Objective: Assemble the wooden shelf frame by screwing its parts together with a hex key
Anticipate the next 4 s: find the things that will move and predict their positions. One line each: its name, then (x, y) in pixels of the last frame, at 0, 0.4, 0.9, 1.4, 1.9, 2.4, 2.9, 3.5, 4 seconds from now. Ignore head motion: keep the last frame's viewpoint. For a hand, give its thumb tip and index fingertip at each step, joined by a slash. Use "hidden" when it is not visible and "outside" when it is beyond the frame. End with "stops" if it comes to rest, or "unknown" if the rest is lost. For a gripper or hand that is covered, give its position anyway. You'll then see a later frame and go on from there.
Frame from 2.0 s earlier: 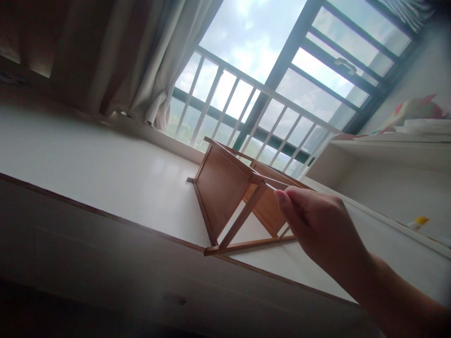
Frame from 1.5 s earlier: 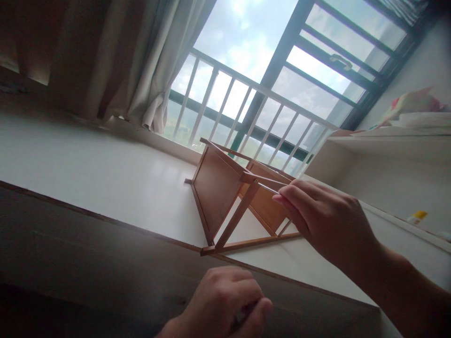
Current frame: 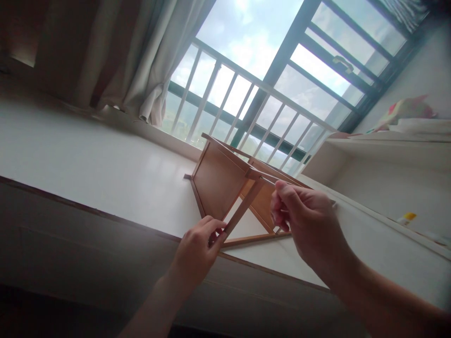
right hand: (276, 180)/(275, 213) (274, 183)/(278, 212) (274, 185)/(295, 210) (278, 194)/(301, 216) (274, 192)/(283, 203) (276, 192)/(284, 202) (280, 190)/(289, 199) (271, 182)/(289, 209) (274, 193)/(290, 210)

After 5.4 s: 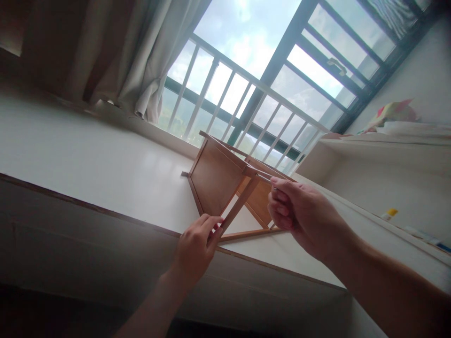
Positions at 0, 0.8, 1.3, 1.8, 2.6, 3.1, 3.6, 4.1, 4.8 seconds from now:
right hand: (268, 180)/(286, 201) (271, 187)/(280, 201) (267, 187)/(284, 204) (272, 177)/(294, 200) (269, 187)/(282, 204) (270, 188)/(282, 202) (268, 185)/(282, 201) (266, 180)/(275, 200) (264, 179)/(277, 201)

